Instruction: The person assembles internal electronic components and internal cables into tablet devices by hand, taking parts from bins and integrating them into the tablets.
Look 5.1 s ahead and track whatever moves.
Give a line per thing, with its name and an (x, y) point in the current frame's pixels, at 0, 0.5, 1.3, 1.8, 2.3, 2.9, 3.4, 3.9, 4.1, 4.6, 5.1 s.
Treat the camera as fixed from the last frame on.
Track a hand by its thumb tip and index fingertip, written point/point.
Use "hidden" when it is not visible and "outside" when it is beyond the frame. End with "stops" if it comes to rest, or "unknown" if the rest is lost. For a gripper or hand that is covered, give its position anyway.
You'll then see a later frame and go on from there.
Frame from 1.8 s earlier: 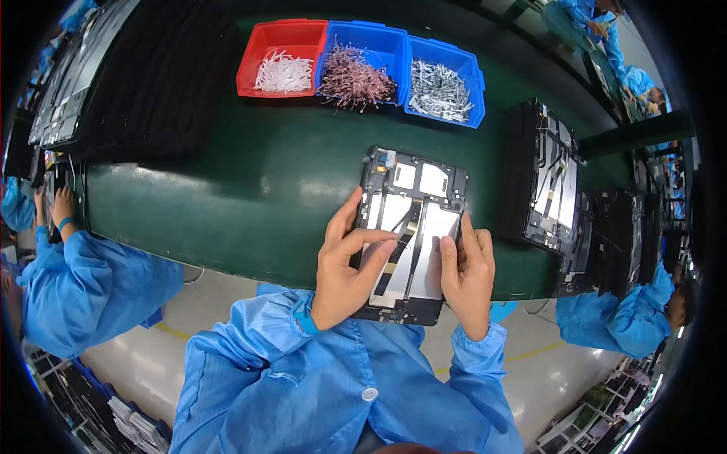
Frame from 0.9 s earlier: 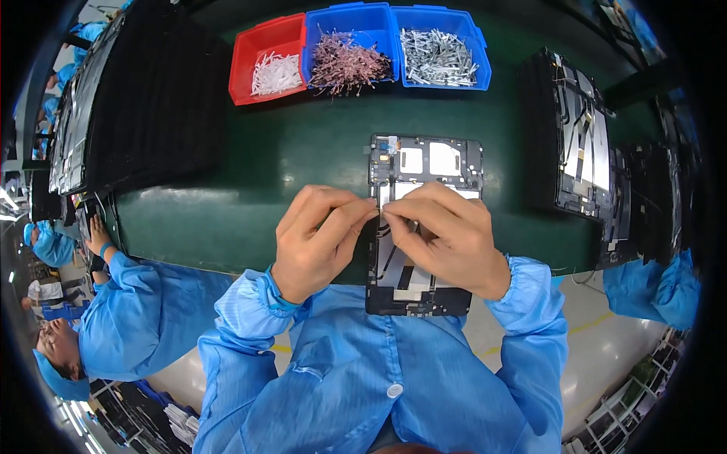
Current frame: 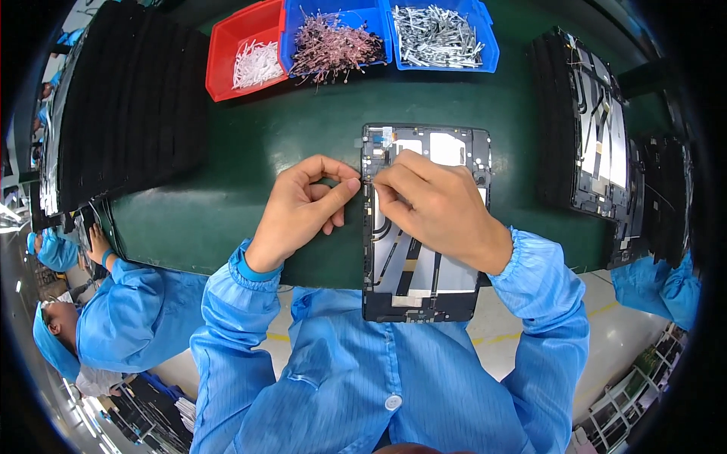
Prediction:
open black tablet assembly: (425, 219) (425, 219) (425, 219) (425, 219) (425, 219) (425, 219) (425, 219) (425, 219) (425, 219) (436, 226) (358, 132)
small silver strip: hidden hidden hidden hidden hidden hidden (378, 175) (427, 145) (454, 140) (478, 190) (543, 201)
white backing strip: hidden hidden hidden hidden hidden hidden hidden (315, 86) (238, 60) hidden hidden
left hand: (355, 184)/(352, 180) (357, 184)/(351, 184) (359, 187)/(350, 185) (369, 185)/(358, 179) (365, 179)/(356, 177) (354, 166)/(348, 168) (362, 167)/(366, 170) (289, 94)/(297, 105) (238, 67)/(236, 67) (385, 227)/(384, 193) (373, 234)/(353, 193)
right hand: (383, 194)/(392, 187) (382, 191)/(395, 188) (384, 192)/(395, 188) (397, 189)/(406, 183) (436, 52)/(438, 50) (432, 50)/(435, 50) (397, 187)/(395, 170) (431, 158)/(435, 151) (459, 145)/(457, 146) (482, 189)/(484, 190) (562, 188)/(554, 192)

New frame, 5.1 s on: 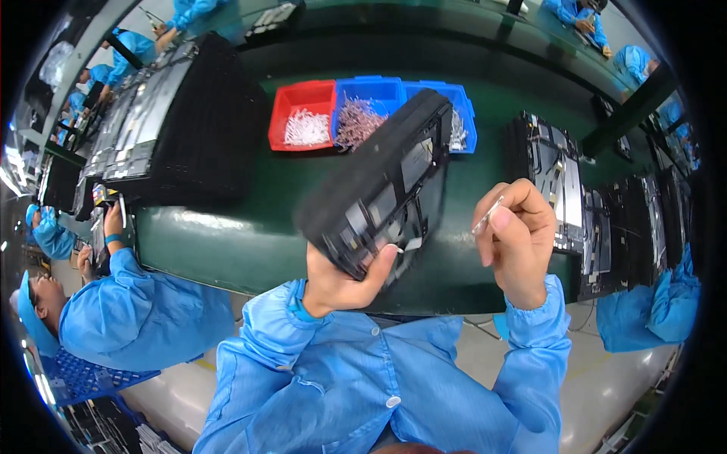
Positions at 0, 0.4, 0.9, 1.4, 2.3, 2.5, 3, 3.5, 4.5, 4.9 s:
open black tablet assembly: (381, 187) (375, 187) (377, 186) (375, 186) (381, 191) (377, 187) (385, 192) (341, 178) (563, 180) (563, 180)
small silver strip: (487, 216) (394, 242) (398, 239) (398, 240) (400, 245) (397, 241) (414, 245) hidden hidden hidden
left hand: (386, 251)/(376, 221) (376, 229)/(361, 193) (378, 229)/(361, 192) (379, 230)/(364, 194) (386, 236)/(368, 197) (384, 231)/(364, 195) (388, 234)/(369, 194) (350, 231)/(337, 208) (416, 236)/(412, 214) (410, 244)/(409, 223)
right hand: (496, 206)/(494, 211) (400, 239)/(406, 238) (402, 236)/(408, 236) (401, 239)/(410, 239) (403, 243)/(414, 243) (405, 230)/(409, 224) (414, 234)/(416, 204) (483, 231)/(493, 182) (596, 193)/(585, 191) (600, 173)/(600, 173)

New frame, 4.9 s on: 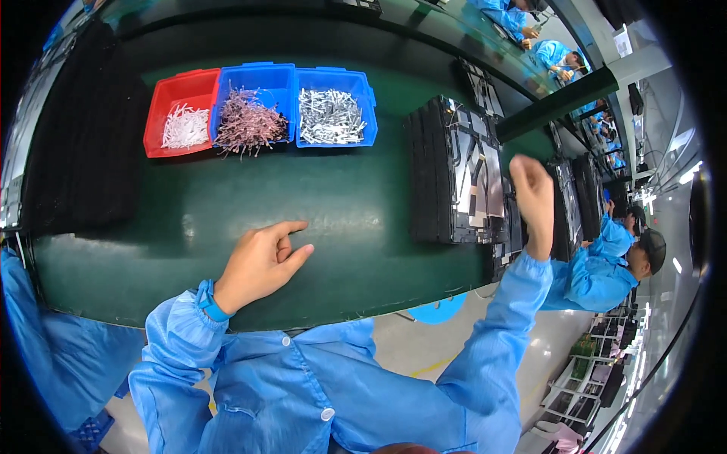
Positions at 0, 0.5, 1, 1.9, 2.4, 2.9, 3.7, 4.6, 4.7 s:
open black tablet assembly: (480, 90) (466, 81) (478, 77) (381, 233) (311, 274) stops
thin pink wire: hidden hidden hidden (238, 165) (238, 228) (290, 267) (275, 260) (259, 238) (260, 238)
left hand: (307, 251)/(303, 226) (241, 244)/(241, 233) (226, 207)/(219, 189) (221, 176)/(220, 172) (230, 237)/(231, 229) (282, 276)/(283, 266) (258, 266)/(265, 258) (250, 241)/(247, 239) (251, 241)/(248, 239)
right hand: (513, 162)/(512, 161) (479, 91)/(474, 104) (496, 92)/(496, 106) (442, 296)/(445, 263) (329, 360)/(311, 363) (341, 262)/(345, 235) (289, 269)/(290, 259) (280, 248)/(278, 241) (279, 248)/(278, 241)

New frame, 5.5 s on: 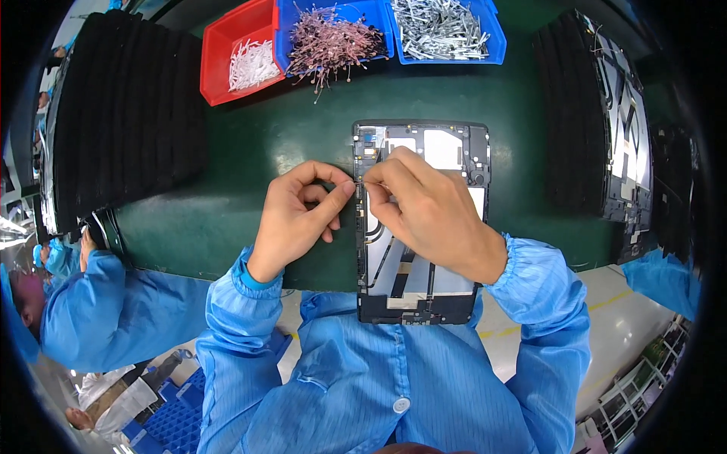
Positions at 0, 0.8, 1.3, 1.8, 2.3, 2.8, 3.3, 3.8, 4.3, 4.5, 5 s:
small silver strip: hidden hidden hidden hidden hidden hidden hidden hidden (444, 23) (407, 79) (396, 149)
left hand: (352, 187)/(347, 186) (349, 187)/(340, 185) (347, 187)/(342, 187) (346, 190)/(342, 187) (352, 189)/(345, 186) (367, 181)/(356, 176) (367, 166)/(362, 166) (372, 162)/(366, 163) (346, 163)/(344, 165) (355, 132)/(367, 130) (372, 145)/(371, 143)
right hand: (381, 195)/(383, 186) (378, 196)/(379, 187) (379, 198)/(380, 188) (380, 201)/(381, 190) (380, 197)/(389, 191) (388, 188)/(394, 174) (442, 26)/(444, 14) (450, 19)/(456, 14) (442, 23)/(447, 24) (427, 80)/(429, 78) (413, 149)/(409, 140)

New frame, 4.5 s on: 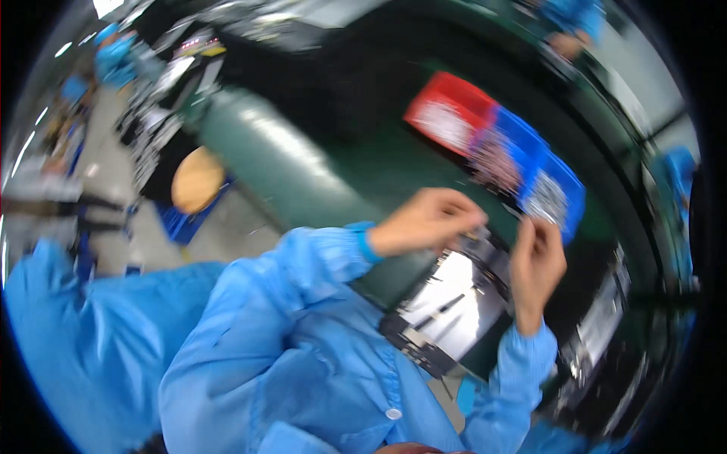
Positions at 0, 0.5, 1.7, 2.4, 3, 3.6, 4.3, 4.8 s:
open black tablet assembly: (449, 301) (449, 301) (449, 301) (453, 308) (484, 221) (486, 220) (480, 223) (481, 226)
small silver strip: (517, 216) (493, 245) (501, 265) (523, 281) (553, 305) (518, 292) (510, 299) (512, 301)
left hand: (480, 220)/(476, 223) (491, 234)/(485, 232) (442, 114)/(439, 108) (464, 301)/(462, 295) (452, 266)/(473, 219) (467, 260)/(486, 227) (465, 265)/(485, 231) (469, 269)/(489, 232)
right hand: (526, 224)/(527, 224) (498, 252)/(496, 246) (505, 262)/(506, 264) (509, 289)/(509, 293) (563, 307)/(557, 303) (520, 297)/(524, 299) (512, 302)/(517, 306) (516, 301)/(519, 306)

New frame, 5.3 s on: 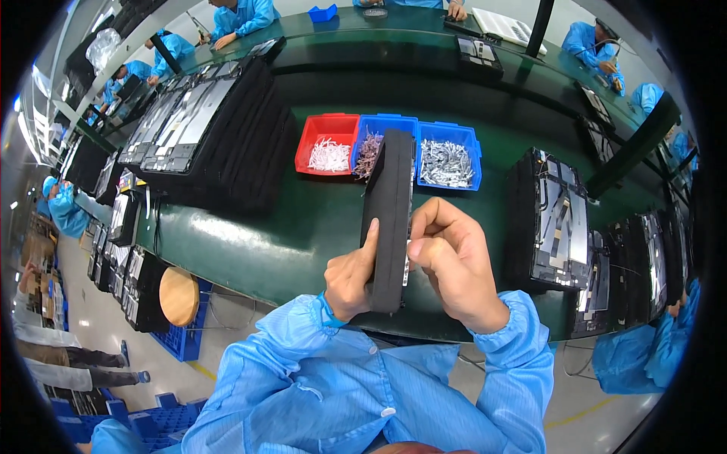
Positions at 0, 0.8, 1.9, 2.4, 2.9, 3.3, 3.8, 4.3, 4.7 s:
open black tablet assembly: (389, 219) (386, 215) (492, 237) (561, 201) (552, 204) (556, 223) stops
open black tablet assembly: (600, 143) (600, 143) (600, 143) (600, 143) hidden hidden hidden hidden (528, 227)
left hand: (395, 258)/(378, 221) (388, 255)/(376, 219) (436, 264)/(439, 222) (423, 252)/(417, 229) (428, 267)/(425, 247) (465, 283)/(468, 271) (465, 285)/(467, 274) (468, 287)/(473, 277) (429, 259)/(431, 260)
right hand: (411, 244)/(412, 239) (406, 252)/(406, 220) (542, 259)/(542, 233) (601, 228)/(592, 220) (613, 193)/(606, 186) (571, 146)/(564, 133) (591, 140)/(585, 131) (642, 136)/(634, 131) (623, 305)/(613, 272)

